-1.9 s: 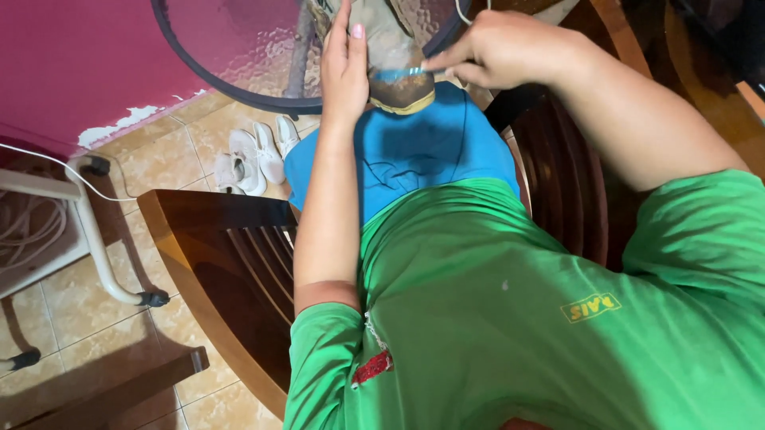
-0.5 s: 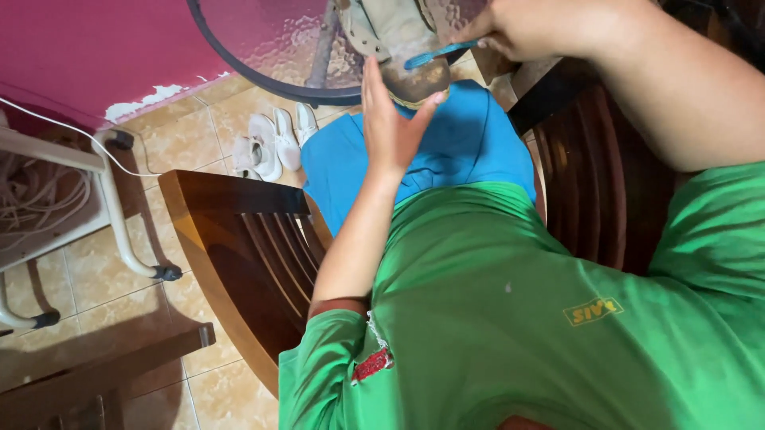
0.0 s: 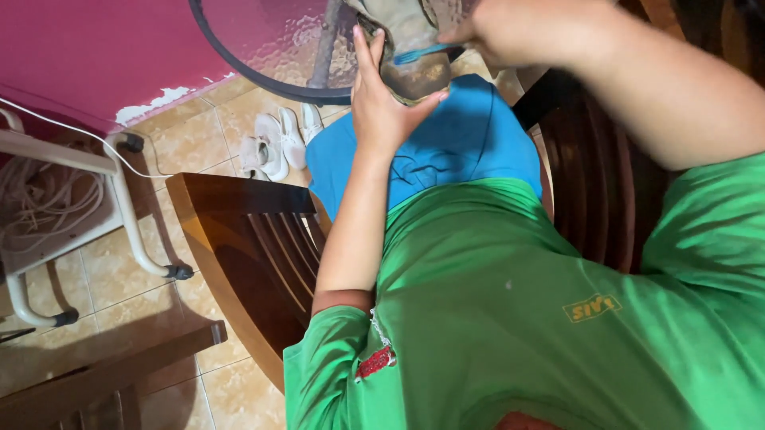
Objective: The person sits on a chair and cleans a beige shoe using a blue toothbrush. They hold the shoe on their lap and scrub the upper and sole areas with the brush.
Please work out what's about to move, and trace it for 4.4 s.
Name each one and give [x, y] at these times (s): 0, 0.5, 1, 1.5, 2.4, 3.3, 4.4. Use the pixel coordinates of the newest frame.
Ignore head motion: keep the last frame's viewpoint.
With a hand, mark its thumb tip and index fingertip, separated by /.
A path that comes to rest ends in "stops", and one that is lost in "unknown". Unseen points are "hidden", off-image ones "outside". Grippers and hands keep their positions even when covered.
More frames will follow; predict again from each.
blue toothbrush: [433, 49] [404, 51] [408, 48] [407, 49] [403, 51] [449, 66] [441, 66]
left hand: [445, 92]/[354, 28] [445, 95]/[364, 26] [446, 96]/[363, 26] [445, 96]/[360, 23] [445, 94]/[358, 24] [442, 89]/[361, 28] [442, 89]/[373, 44]
right hand: [476, 43]/[437, 38] [438, 54]/[412, 47] [442, 48]/[424, 47] [447, 54]/[421, 47] [435, 53]/[429, 53] [487, 79]/[459, 55] [476, 63]/[449, 55]

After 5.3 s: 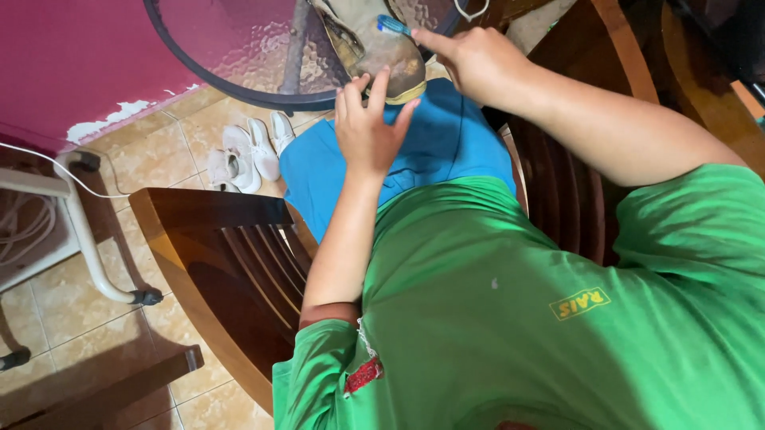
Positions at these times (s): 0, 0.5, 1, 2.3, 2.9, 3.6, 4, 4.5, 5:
blue toothbrush: [409, 32] [396, 22] [398, 22] [398, 40] [377, 35] [431, 67] [422, 34] [411, 33] [432, 46]
right hand: [443, 64]/[413, 34] [444, 57]/[406, 22] [442, 60]/[409, 24] [444, 65]/[406, 39] [416, 59]/[388, 39] [478, 79]/[438, 65] [463, 61]/[432, 37] [448, 67]/[420, 37] [456, 68]/[435, 51]

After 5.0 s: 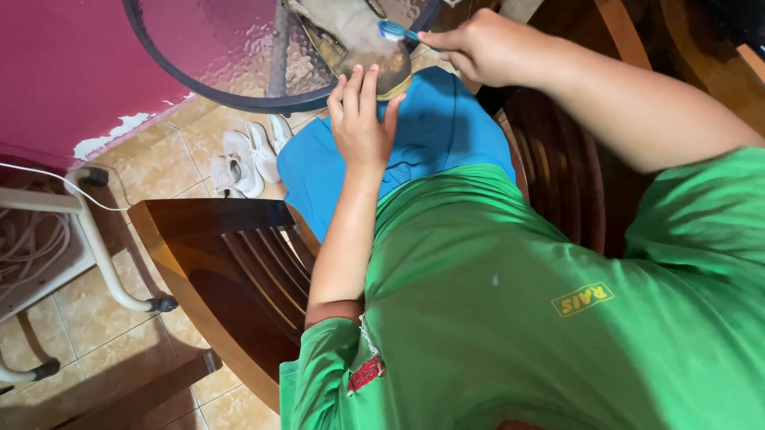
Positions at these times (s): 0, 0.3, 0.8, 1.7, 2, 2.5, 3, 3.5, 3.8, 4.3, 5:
beige shoe: [353, 31] [353, 31] [349, 33] [325, 36] [321, 35] [327, 34] [323, 37] [318, 36] [313, 35] [309, 37] [324, 41]
blue toothbrush: [414, 37] [418, 71] [429, 45] [391, 53] [381, 82] [392, 57] [384, 78] [387, 77] [387, 74] [390, 46] [386, 66]
left hand: [403, 94]/[374, 69] [401, 94]/[372, 69] [393, 105]/[361, 77] [364, 102]/[323, 77] [358, 100]/[316, 75] [370, 95]/[326, 71] [367, 94]/[325, 73] [371, 92]/[326, 75] [368, 94]/[323, 78] [364, 92]/[318, 77] [378, 90]/[330, 74]
right hand: [440, 58]/[417, 42] [452, 85]/[424, 68] [450, 60]/[438, 59] [410, 63]/[397, 56] [406, 86]/[389, 78] [410, 73]/[403, 74] [408, 84]/[390, 72] [407, 81]/[394, 72] [408, 82]/[394, 70] [408, 69]/[395, 54] [406, 81]/[394, 69]

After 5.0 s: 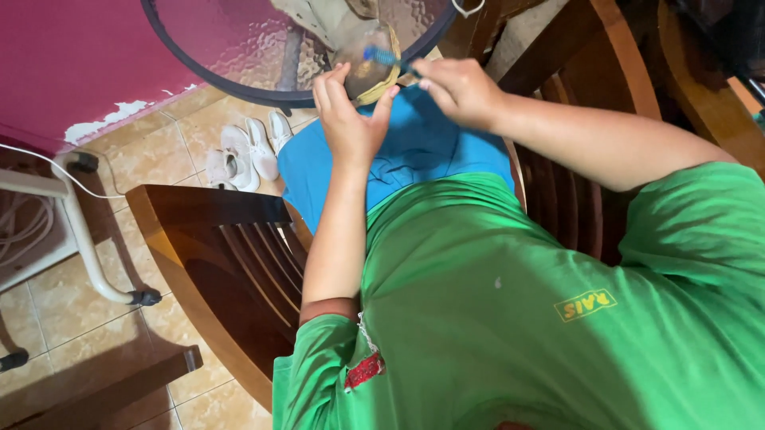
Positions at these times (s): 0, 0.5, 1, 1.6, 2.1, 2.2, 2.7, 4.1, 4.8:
beige shoe: [347, 33] [365, 38] [373, 40] [378, 44] [371, 48] [371, 49] [371, 50] [339, 25] [356, 30]
blue toothbrush: [404, 64] [419, 51] [414, 75] [420, 69] [426, 49] [419, 74] [430, 60] [420, 34] [407, 78]
left hand: [395, 87]/[349, 67] [411, 93]/[365, 66] [413, 95]/[369, 67] [408, 102]/[365, 78] [408, 103]/[364, 79] [408, 103]/[364, 79] [413, 96]/[367, 73] [377, 81]/[334, 63] [395, 89]/[349, 62]
right hand: [423, 80]/[412, 68] [434, 64]/[422, 53] [438, 77]/[427, 70] [442, 67]/[435, 65] [446, 65]/[439, 61] [443, 79]/[430, 73] [442, 69]/[441, 74] [432, 57]/[419, 51] [434, 83]/[419, 74]

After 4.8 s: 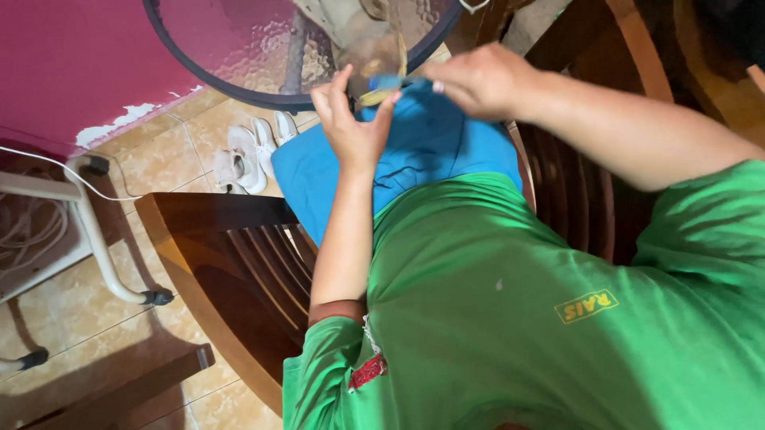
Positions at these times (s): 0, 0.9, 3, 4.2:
beige shoe: [356, 33] [370, 48] [360, 45] [377, 34]
blue toothbrush: [409, 81] [417, 60] [376, 63] [405, 54]
left hand: [397, 93]/[349, 66] [409, 100]/[355, 69] [399, 97]/[354, 92] [408, 97]/[359, 65]
right hand: [437, 86]/[422, 77] [440, 66]/[454, 78] [398, 60]/[381, 51] [427, 47]/[434, 50]

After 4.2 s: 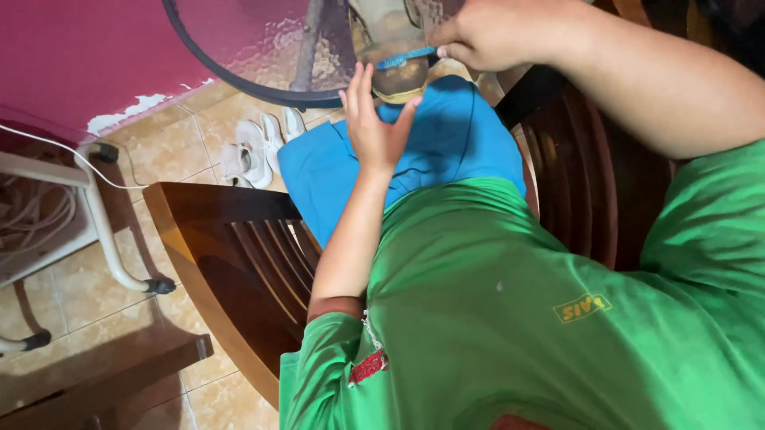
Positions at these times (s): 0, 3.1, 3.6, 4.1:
beige shoe: [390, 33] hidden outside outside
blue toothbrush: [416, 54] [499, 16] outside outside
right hand: [438, 48]/[445, 51] [514, 30]/[500, 29] [390, 17]/outside outside

